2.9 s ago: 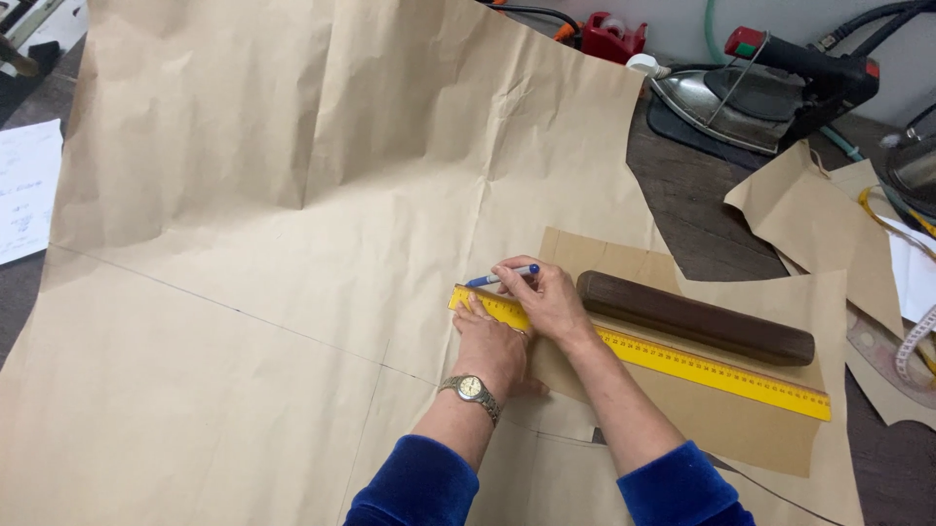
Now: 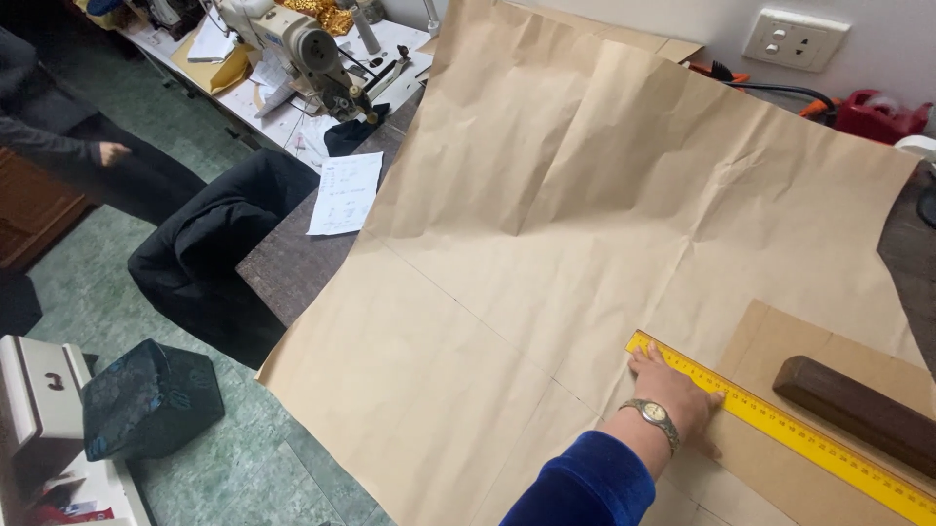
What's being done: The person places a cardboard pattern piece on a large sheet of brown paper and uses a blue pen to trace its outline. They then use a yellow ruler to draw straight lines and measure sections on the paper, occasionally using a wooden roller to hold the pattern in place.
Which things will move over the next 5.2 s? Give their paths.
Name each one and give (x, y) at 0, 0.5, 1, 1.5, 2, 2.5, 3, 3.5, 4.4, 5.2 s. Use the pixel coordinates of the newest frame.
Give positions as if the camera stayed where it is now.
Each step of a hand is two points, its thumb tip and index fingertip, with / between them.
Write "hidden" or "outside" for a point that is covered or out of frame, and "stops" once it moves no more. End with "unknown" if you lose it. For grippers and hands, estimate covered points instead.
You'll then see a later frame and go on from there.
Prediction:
yellow ruler: (812, 446) (810, 440) (846, 472) (801, 446) (809, 446) (816, 448) (830, 445) (830, 447) (861, 481) (884, 490)
left hand: (727, 463)/(721, 396) (725, 442)/(724, 394) (719, 424)/(705, 419) outside outside outside outside outside outside (573, 485)/(574, 442)

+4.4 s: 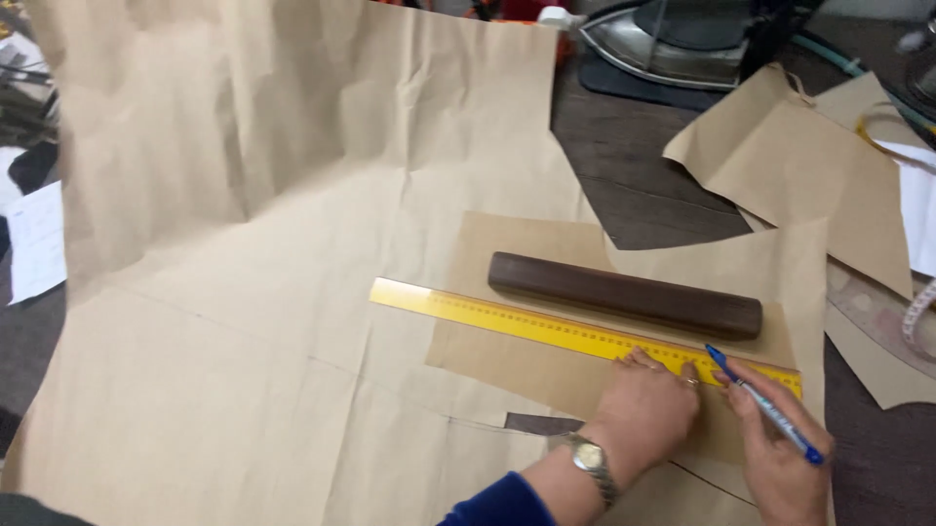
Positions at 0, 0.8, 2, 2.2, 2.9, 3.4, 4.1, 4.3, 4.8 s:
yellow ruler: (581, 338) (574, 344) (548, 320) (546, 319) (558, 305) (558, 304) (567, 304) (545, 309) (531, 332)
blue pen: (765, 405) (563, 391) (538, 347) (543, 345) (568, 331) (567, 332) (578, 332) (552, 335) (496, 354)
left hand: (673, 396)/(688, 361) (356, 449)/(345, 411) (253, 403)/(254, 373) (243, 406)/(245, 375) (245, 404)/(244, 373) (292, 422)/(296, 385) (272, 420)/(284, 386) (271, 419)/(283, 385) (320, 379)/(326, 353)
right hand: (732, 392)/(730, 366) (536, 408)/(541, 365) (514, 359)/(531, 326) (521, 359)/(534, 322) (536, 339)/(563, 314) (536, 341)/(562, 313) (549, 344)/(573, 314) (525, 345)/(546, 316) (474, 362)/(487, 328)

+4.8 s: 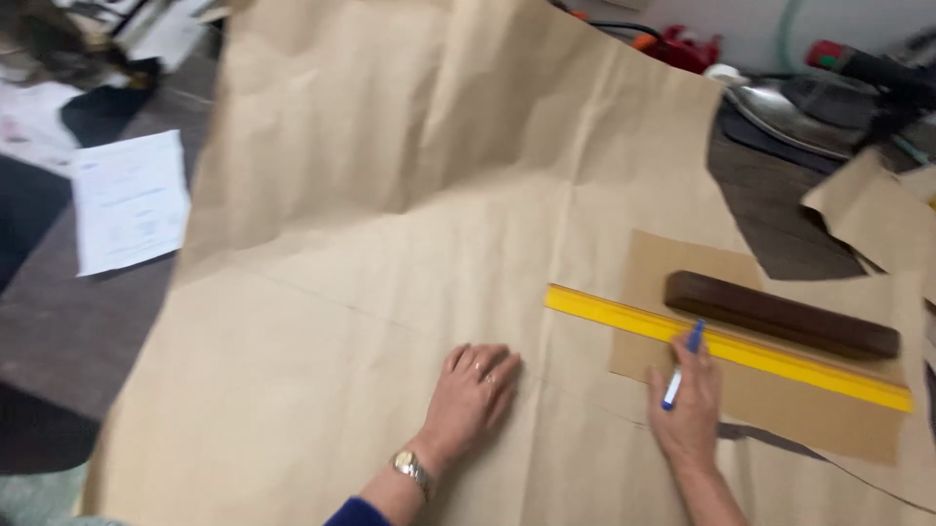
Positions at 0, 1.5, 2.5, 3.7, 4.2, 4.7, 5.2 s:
yellow ruler: (722, 346) (579, 302) (537, 291) (510, 278) stops
blue pen: (683, 365) (744, 379) (704, 366) (682, 368) stops
left hand: (513, 383)/(519, 357) (405, 278)/(431, 261) (415, 298)/(412, 264) (407, 283)/(386, 249) stops
right hand: (652, 372)/(673, 340) (712, 383)/(735, 353) (676, 367)/(694, 345) (659, 374)/(665, 350) stops

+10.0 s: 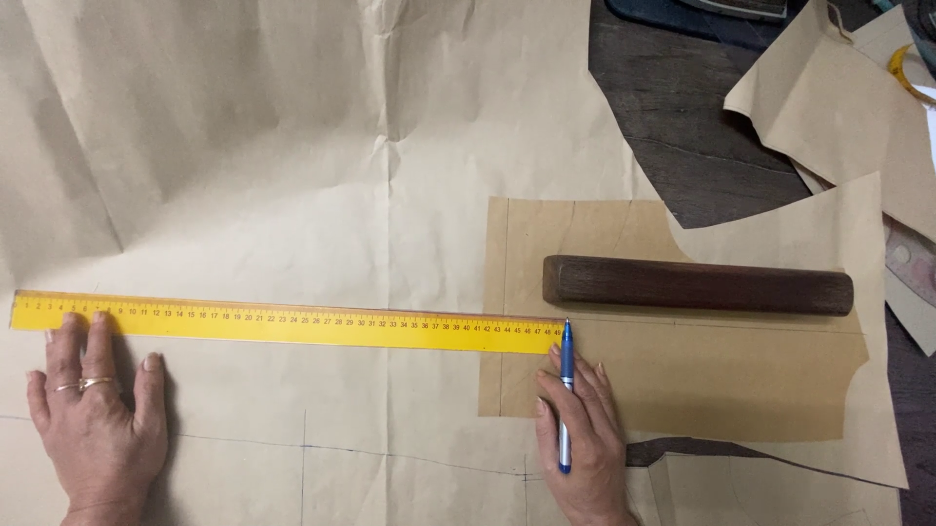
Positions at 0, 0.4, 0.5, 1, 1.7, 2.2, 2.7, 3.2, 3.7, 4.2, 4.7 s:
yellow ruler: (290, 323) (292, 324) (292, 324) (307, 322) (332, 311) (340, 310) (345, 307) (326, 309) (335, 304) (315, 304) (326, 328)
blue pen: (566, 394) (567, 396) (567, 395) (571, 392) (122, 253) (76, 245) (67, 253) (222, 265) (480, 295) (648, 396) (610, 512)
left hand: (154, 364)/(99, 318) (154, 363)/(99, 317) (155, 363)/(99, 317) (178, 336)/(114, 315) (199, 323)/(135, 301) (198, 324)/(149, 302) (213, 326)/(150, 304) (226, 318)/(161, 313) (248, 314)/(173, 319) (251, 321)/(134, 305) (290, 516)/(222, 466)
right hand: (542, 405)/(539, 379) (542, 405)/(539, 377) (544, 405)/(539, 378) (549, 403)/(545, 378) (33, 272)/(43, 257) outside/(4, 263) outside (160, 291)/(170, 283) (450, 310)/(449, 303) (620, 397)/(604, 363) outside/(593, 498)

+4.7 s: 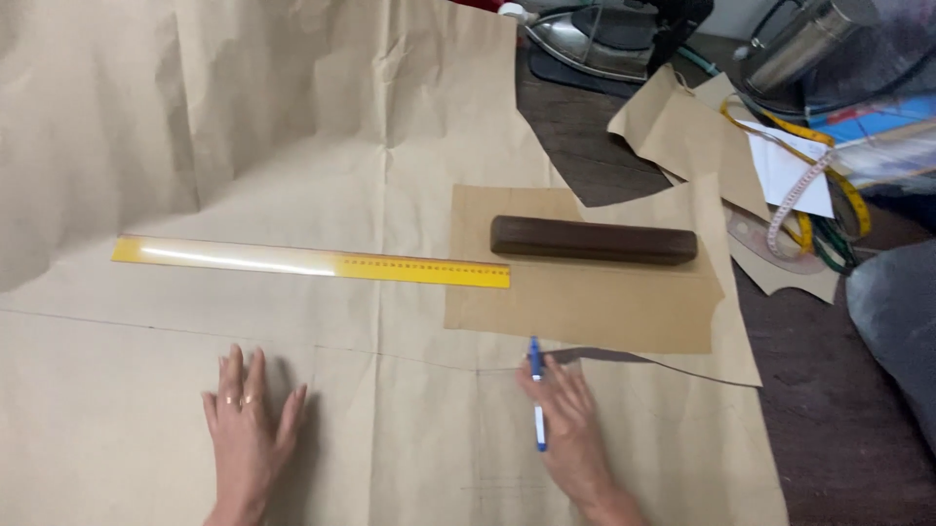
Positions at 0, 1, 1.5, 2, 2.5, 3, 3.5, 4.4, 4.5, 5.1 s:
blue pen: (538, 394) (465, 389) stops
large brown paper sheet: (314, 238) (314, 238) (314, 238) (314, 238) (314, 238) (314, 238) (314, 238) (298, 213) (299, 213) (271, 207)
left hand: (301, 395)/(256, 350) outside/(379, 497) outside outside outside outside outside outside outside outside
right hand: (552, 411)/(521, 372) outside outside outside/(426, 499) outside/(137, 498) (75, 385)/(56, 344) (104, 316)/(91, 268) (101, 264)/(117, 221) (95, 265)/(103, 218) (88, 264)/(106, 219)

